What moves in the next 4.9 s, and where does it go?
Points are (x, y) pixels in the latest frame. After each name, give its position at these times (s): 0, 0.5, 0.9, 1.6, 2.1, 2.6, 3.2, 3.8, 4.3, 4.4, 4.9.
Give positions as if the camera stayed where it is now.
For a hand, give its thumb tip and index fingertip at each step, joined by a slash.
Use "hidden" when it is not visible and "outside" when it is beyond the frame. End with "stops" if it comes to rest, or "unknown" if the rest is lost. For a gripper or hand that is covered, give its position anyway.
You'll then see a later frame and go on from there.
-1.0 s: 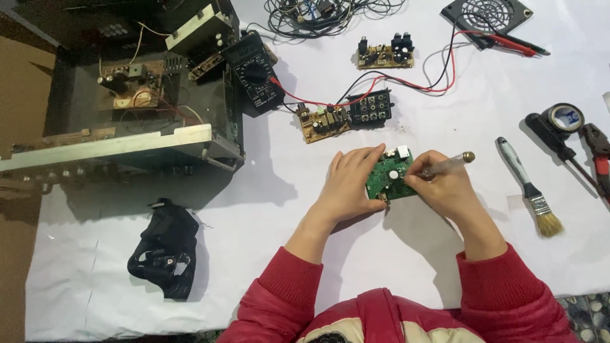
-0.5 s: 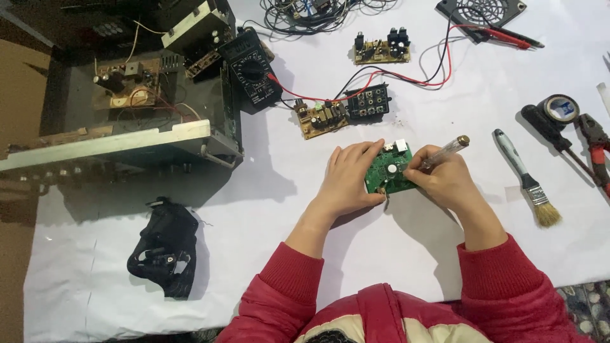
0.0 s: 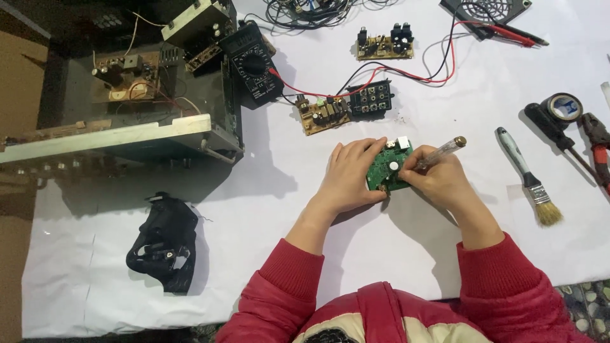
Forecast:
clear-handled tester screwdriver: (432, 157) (434, 156) (445, 152) (460, 161) stops
left hand: (385, 196)/(385, 137) (385, 197)/(387, 139) (385, 195)/(387, 141) (386, 197)/(387, 143) (489, 302)/(510, 263) (530, 329)/(558, 306) outside outside outside outside outside
right hand: (403, 175)/(406, 170) (405, 171)/(409, 167) (414, 166)/(417, 162) (472, 173)/(476, 164) (534, 138)/(537, 132) outside outside (605, 116)/(598, 112) (519, 169)/(540, 154) (516, 169)/(541, 149) (520, 141)/(534, 124)

